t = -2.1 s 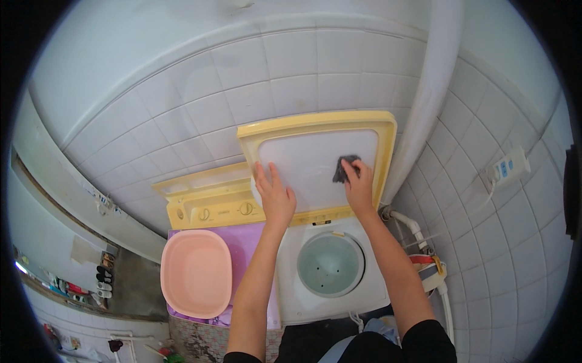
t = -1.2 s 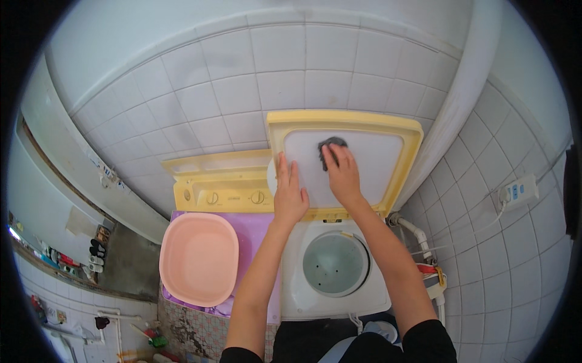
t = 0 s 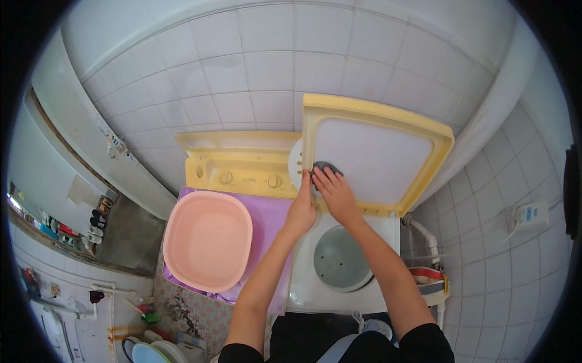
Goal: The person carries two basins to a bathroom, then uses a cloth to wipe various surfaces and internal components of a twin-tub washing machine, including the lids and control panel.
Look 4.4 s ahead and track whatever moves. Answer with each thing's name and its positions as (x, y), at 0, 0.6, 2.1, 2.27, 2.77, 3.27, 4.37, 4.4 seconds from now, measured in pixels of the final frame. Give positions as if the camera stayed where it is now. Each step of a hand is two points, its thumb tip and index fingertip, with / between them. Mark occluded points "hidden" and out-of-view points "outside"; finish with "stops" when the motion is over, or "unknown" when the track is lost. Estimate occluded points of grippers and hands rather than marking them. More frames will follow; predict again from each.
dark gray cleaning cloth: (326, 172) (337, 198) (376, 181) (372, 148) (350, 185) (378, 170) (416, 178) (420, 173)
left hand: (309, 202)/(306, 171) (309, 210)/(307, 179) (324, 220)/(330, 197) (323, 221)/(332, 200) (326, 220)/(333, 199) (339, 200)/(351, 176) (361, 198)/(375, 174) (361, 197)/(375, 174)
right hand: (324, 191)/(315, 177) (335, 214)/(330, 204) (381, 195)/(375, 182) (370, 168)/(364, 153) (352, 203)/(343, 191) (375, 188)/(370, 173) (415, 187)/(416, 175) (418, 185)/(420, 172)

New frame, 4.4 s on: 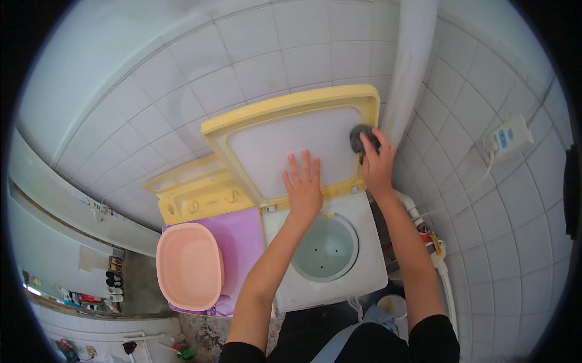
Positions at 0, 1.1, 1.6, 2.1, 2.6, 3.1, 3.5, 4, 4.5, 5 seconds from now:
dark gray cleaning cloth: (363, 140) (349, 185) (350, 201) (346, 204) (311, 214) (280, 217) (272, 218) (275, 222) (273, 233) (278, 236)
left hand: (312, 185)/(317, 158) (304, 190)/(313, 167) (296, 235)/(295, 212) (289, 246)/(285, 224) (289, 253)/(279, 235) (291, 256)/(281, 240) (287, 265)/(280, 252) (287, 277)/(282, 267) stops
right hand: (366, 152)/(361, 138) (358, 196)/(347, 183) (351, 207)/(351, 196) (348, 206)/(347, 197) (314, 208)/(316, 206) (283, 224)/(280, 215) (277, 224)/(269, 217) (282, 234)/(272, 227) (280, 243)/(270, 238) (285, 243)/(278, 235)

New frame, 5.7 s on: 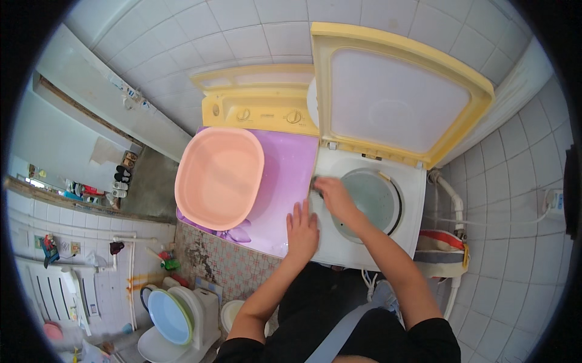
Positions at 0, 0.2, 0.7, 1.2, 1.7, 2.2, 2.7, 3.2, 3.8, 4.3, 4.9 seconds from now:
dark gray cleaning cloth: (316, 185) (320, 175) (313, 194) (312, 211) (310, 215) (325, 247) (319, 250) (331, 236) (377, 259) (350, 254) (372, 244)
left hand: (316, 229)/(313, 216) (318, 237)/(314, 223) (316, 247)/(313, 232) (312, 253)/(312, 246) (305, 255)/(302, 242) (298, 256)/(302, 248) (297, 256)/(301, 244) (315, 260)/(317, 249) (337, 263)/(341, 250) (338, 262)/(344, 248) (343, 267)/(364, 248)
right hand: (323, 194)/(316, 185) (324, 191)/(316, 180) (322, 206)/(312, 200) (321, 219)/(311, 215) (320, 231)/(308, 221) (335, 261)/(325, 255) (321, 268)/(316, 263) (339, 251)/(331, 238) (372, 273)/(369, 267) (354, 270)/(350, 262) (371, 262)/(370, 248)

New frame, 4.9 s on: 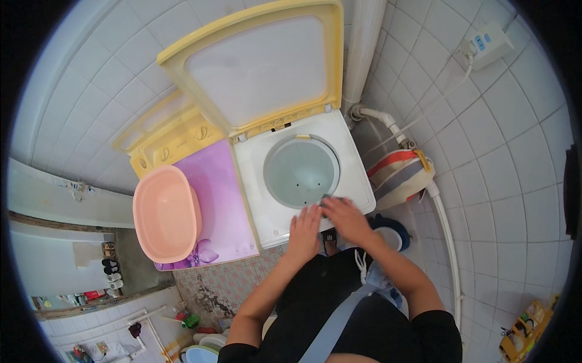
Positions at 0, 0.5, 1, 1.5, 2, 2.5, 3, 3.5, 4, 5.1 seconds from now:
dark gray cleaning cloth: (327, 201) (354, 169) (334, 120) (354, 176) (318, 132) (307, 152) (304, 141) (340, 184) (333, 188) (269, 162)
left hand: (314, 236)/(320, 209) (351, 222)/(357, 193) (351, 224)/(358, 188) (346, 226)/(346, 198) (342, 229)/(339, 202) (341, 225)/(335, 199) (333, 222)/(321, 203) (331, 220)/(316, 198) (301, 225)/(281, 205) (279, 223)/(270, 202)
right hand: (336, 218)/(327, 206) (357, 188)/(351, 174) (339, 135)/(331, 123) (358, 191)/(350, 182) (322, 147)/(315, 141) (307, 151)/(307, 146) (310, 142)/(304, 140) (333, 197)/(330, 193) (336, 193)/(328, 188) (271, 157)/(279, 153)

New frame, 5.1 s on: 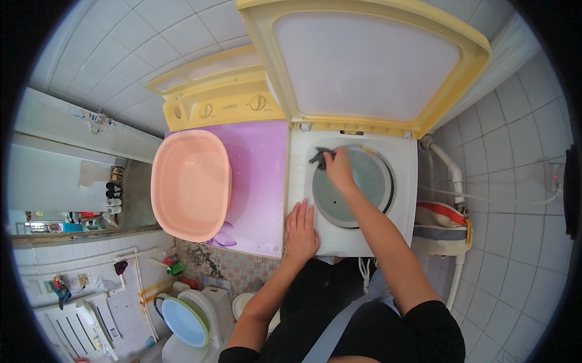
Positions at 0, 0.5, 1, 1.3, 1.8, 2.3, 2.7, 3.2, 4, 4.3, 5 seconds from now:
dark gray cleaning cloth: (321, 157) (317, 196) (301, 152) (302, 157) (301, 166) (301, 233) (308, 241) (331, 245) (382, 243) (372, 240) (409, 210)
left hand: (310, 228)/(310, 206) (310, 226)/(308, 203) (312, 228)/(308, 204) (312, 228)/(309, 205) (290, 233)/(285, 215) (287, 234)/(283, 215) (287, 232)/(284, 214) (287, 234)/(285, 217) (325, 252)/(327, 241) (322, 250)/(326, 239) (374, 254)/(395, 240)
right hand: (325, 153)/(334, 152) (315, 203)/(319, 195) (305, 168)/(297, 159) (310, 169)/(303, 165) (311, 179)/(299, 172) (316, 246)/(305, 243) (321, 252)/(309, 239) (338, 259)/(328, 250) (383, 261)/(374, 252) (376, 260)/(367, 249) (407, 215)/(413, 201)

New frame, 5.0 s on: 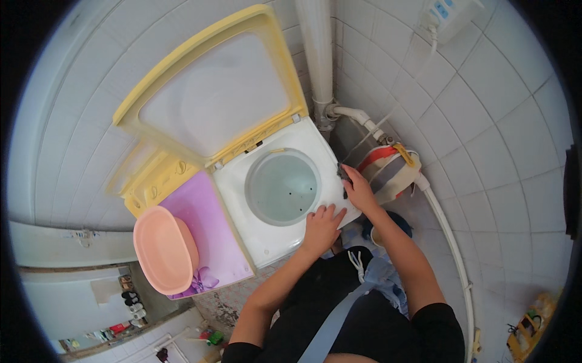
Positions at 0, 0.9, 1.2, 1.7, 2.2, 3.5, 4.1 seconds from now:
dark gray cleaning cloth: (344, 177) (310, 127) (323, 148) (282, 59) (280, 66) (342, 211) (290, 216)
yellow-rimmed spin tub lid with purple floral top: (216, 93) (216, 93) (216, 93) (206, 100) (209, 108) (281, 191) (279, 189)
left hand: (338, 232)/(346, 209) (335, 228)/(345, 211) (334, 228)/(343, 211) (229, 115)/(209, 86) (180, 102)/(157, 84) (300, 248)/(303, 230) (286, 221)/(271, 207)
right hand: (345, 182)/(343, 166) (312, 133)/(310, 119) (327, 154)/(323, 142) (275, 63)/(277, 40) (278, 64)/(267, 26) (337, 219)/(339, 205) (288, 197)/(286, 194)

